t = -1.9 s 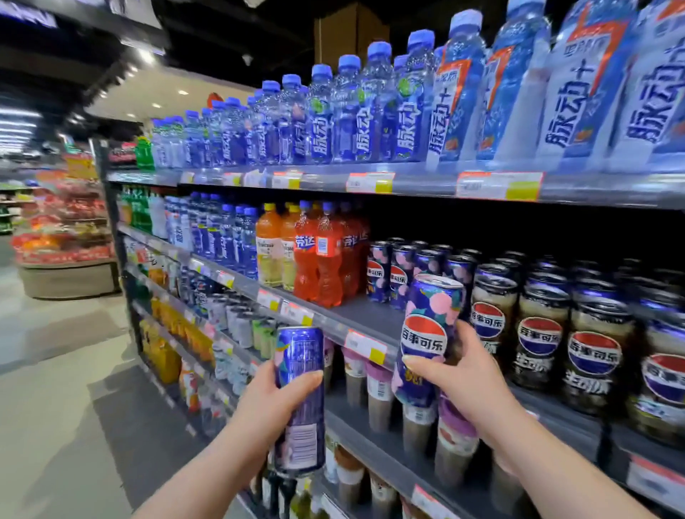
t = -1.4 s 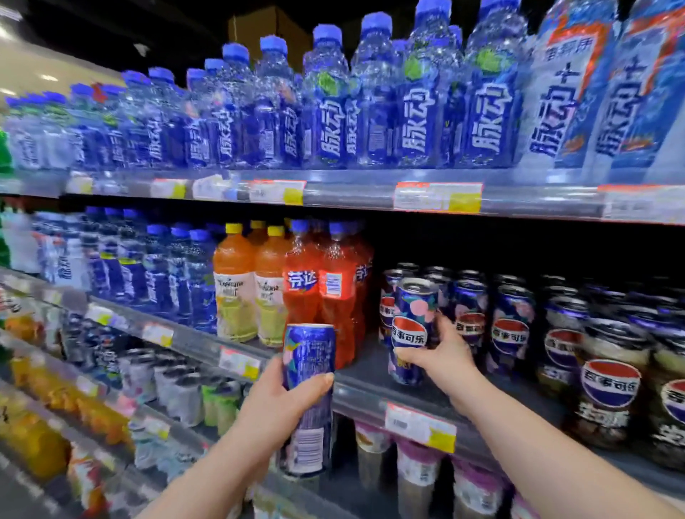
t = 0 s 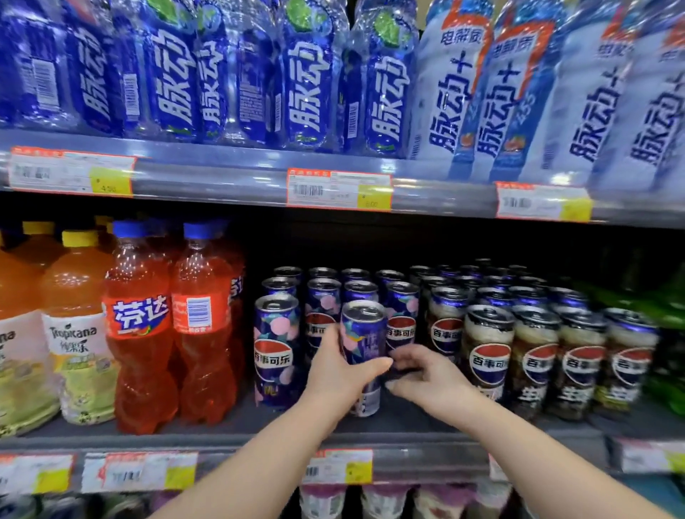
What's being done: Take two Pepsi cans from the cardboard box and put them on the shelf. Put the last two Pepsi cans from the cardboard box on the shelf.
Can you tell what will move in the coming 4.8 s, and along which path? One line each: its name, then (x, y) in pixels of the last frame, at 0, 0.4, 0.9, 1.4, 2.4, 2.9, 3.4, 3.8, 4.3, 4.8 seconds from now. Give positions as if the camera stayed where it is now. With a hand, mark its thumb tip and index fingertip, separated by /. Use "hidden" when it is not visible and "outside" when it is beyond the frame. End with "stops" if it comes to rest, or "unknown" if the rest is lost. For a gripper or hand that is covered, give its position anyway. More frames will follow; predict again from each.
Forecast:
blue peach Pepsi can: (363, 356) (361, 352) (333, 353) (323, 353) (321, 359) hidden hidden hidden hidden hidden
left hand: (391, 359)/(363, 332) (360, 366)/(339, 328) (281, 385)/(267, 363) (271, 388)/(259, 372) (380, 437)/(365, 399) unknown
right hand: (383, 387)/(384, 357) (338, 392)/(365, 353) (315, 388)/(334, 343) (312, 392)/(320, 350) (422, 450)/(427, 380) unknown

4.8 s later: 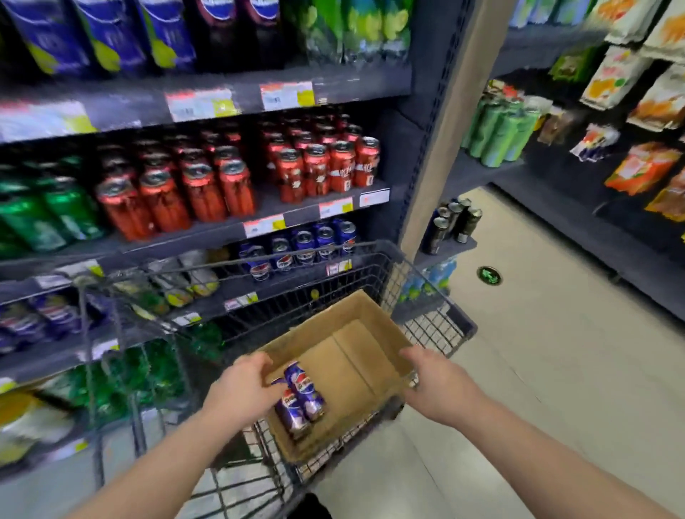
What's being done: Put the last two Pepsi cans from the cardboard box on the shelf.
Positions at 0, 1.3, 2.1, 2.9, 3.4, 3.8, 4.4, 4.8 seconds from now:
blue peach Pepsi can: (304, 391) (311, 384) (290, 407) (321, 323) (350, 292) (356, 465) hidden hidden
blue peach Pepsi can: (289, 410) (287, 393) (261, 391) (273, 348) (263, 319) outside hidden hidden
left hand: (287, 384)/(273, 363) (298, 390)/(285, 384) (274, 371)/(258, 375) (290, 330)/(274, 331) (287, 298)/(264, 291) (220, 470)/(187, 447) unknown
right hand: (394, 389)/(397, 351) (306, 395)/(313, 383) (283, 423)/(291, 414) (320, 339)/(330, 324) (333, 328)/(349, 296) (326, 497)/(355, 407) unknown

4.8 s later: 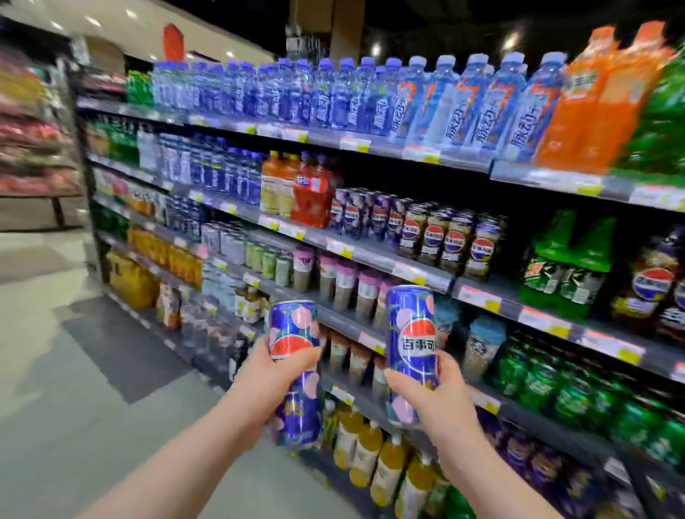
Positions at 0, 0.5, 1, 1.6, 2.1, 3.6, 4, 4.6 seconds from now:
blue peach Pepsi can: (412, 354) (366, 230) (369, 212) (352, 206) (355, 200) (355, 200) (355, 200) (355, 206)
blue peach Pepsi can: (294, 372) (301, 257) (318, 228) (318, 218) (348, 220) (384, 224) stops
left hand: (326, 352)/(305, 339) (317, 244)/(306, 242) (328, 216)/(323, 216) (323, 208)/(325, 206) (350, 209)/(354, 205) (353, 198)/(350, 188) (349, 208)/(356, 186) (342, 204)/(354, 189)
right hand: (383, 373)/(411, 348) (353, 246)/(366, 237) (361, 227)/(374, 220) (353, 227)/(369, 218) (377, 218)/(384, 208) (378, 212)/(388, 198) (370, 207)/(382, 191) (362, 206)/(372, 193)

